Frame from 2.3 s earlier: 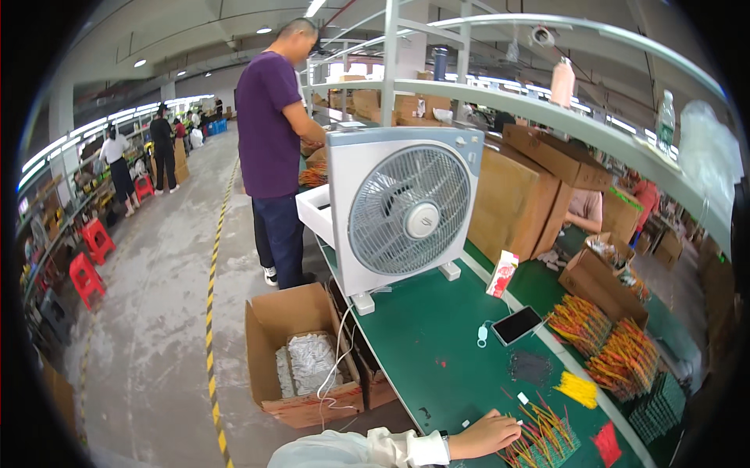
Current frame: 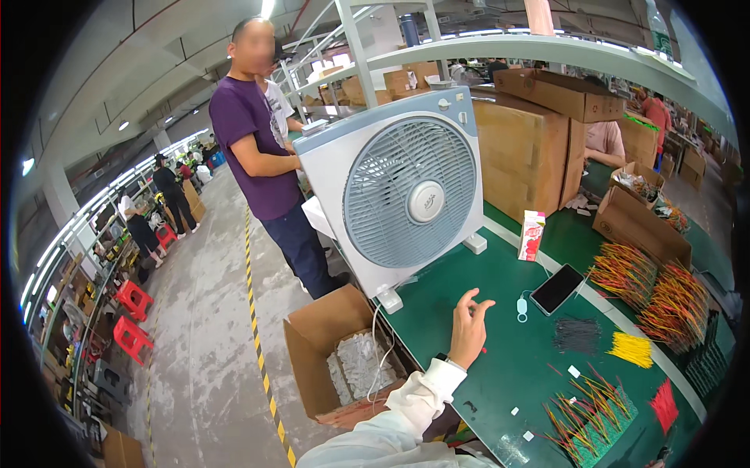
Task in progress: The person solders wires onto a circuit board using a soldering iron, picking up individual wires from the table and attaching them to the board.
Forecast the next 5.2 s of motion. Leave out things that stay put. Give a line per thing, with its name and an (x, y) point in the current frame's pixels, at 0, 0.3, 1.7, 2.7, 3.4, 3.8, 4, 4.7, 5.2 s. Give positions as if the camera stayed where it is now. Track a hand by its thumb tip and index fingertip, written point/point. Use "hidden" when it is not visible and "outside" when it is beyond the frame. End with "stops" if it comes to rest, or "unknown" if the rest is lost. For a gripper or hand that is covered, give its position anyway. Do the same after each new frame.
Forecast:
left hand: (478, 316)/(491, 302) (479, 318)/(492, 307) (497, 320)/(496, 309) stops

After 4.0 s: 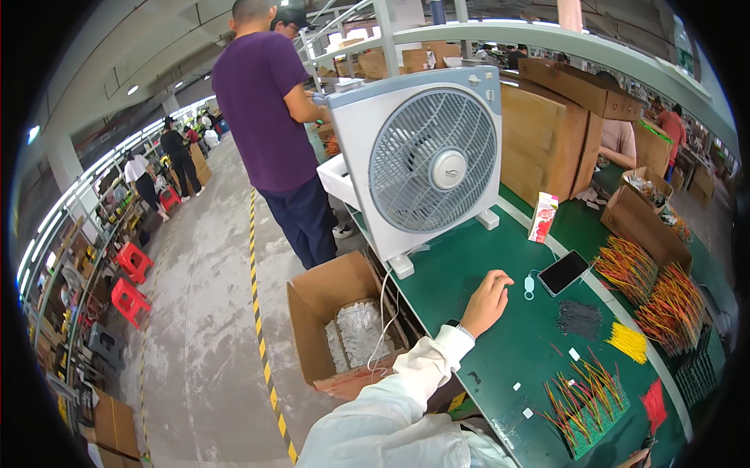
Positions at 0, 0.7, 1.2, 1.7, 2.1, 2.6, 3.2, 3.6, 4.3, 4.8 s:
soldering iron: (648, 443) (648, 440) (644, 441) (621, 467) outside (616, 467) outside outside stops
yellow wire: hidden hidden hidden hidden hidden (625, 334) (579, 448) (569, 445) stops
left hand: (505, 291)/(509, 283) (508, 291)/(512, 283) (505, 295)/(510, 287) (547, 319)/(556, 313) (627, 353)/(631, 346) (633, 331)/(632, 326) (563, 443)/(575, 443) (559, 447)/(571, 447) stops
right hand: (647, 447)/(646, 453) (649, 439)/(649, 446) (644, 444)/(644, 450) outside outside outside outside outside outside outside

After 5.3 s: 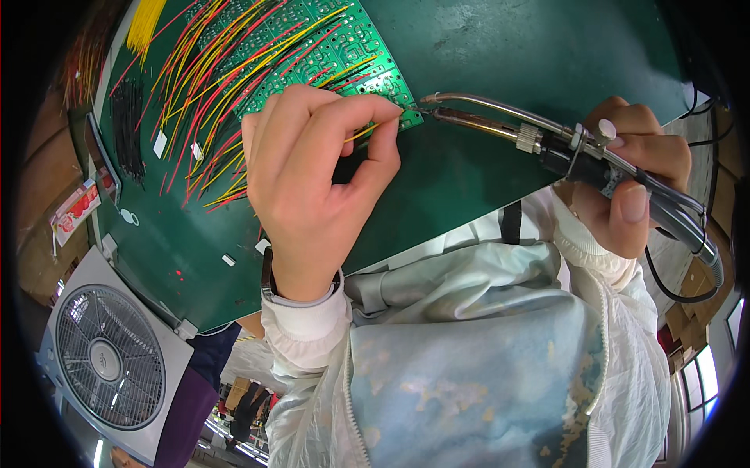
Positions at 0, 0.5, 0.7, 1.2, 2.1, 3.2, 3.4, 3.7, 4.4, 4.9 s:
soldering iron: (578, 163) (571, 172) (565, 185) (566, 189) (575, 178) (613, 142) (609, 130) (602, 130) (615, 111) outside
yellow wire: (357, 135) (358, 137) (363, 136) (370, 136) (366, 136) (308, 169) stops
right hand: (625, 195)/(616, 139) (611, 210)/(611, 154) (602, 247)/(607, 174) (602, 255)/(615, 177) (616, 231)/(625, 163) (614, 155)/(625, 130) (610, 149)/(620, 125) (603, 141)/(614, 122) (634, 120)/(634, 101) unknown

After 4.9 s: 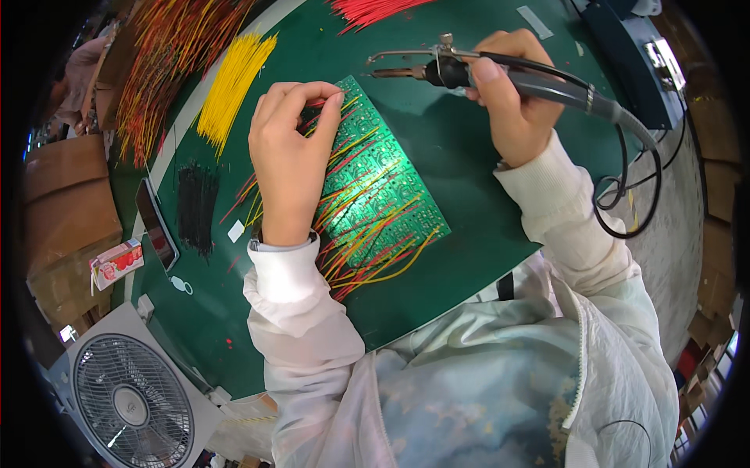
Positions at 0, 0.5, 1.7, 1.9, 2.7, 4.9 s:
soldering iron: (462, 73) (472, 86) (472, 102) stops
red wire: (309, 117) (323, 115) (328, 113) hidden hidden hidden
right hand: (475, 61)/(479, 62) (508, 85)/(499, 65) (511, 105)/(505, 67) (513, 106)/(501, 68) (497, 104)/(500, 78) (480, 107)/(483, 78)

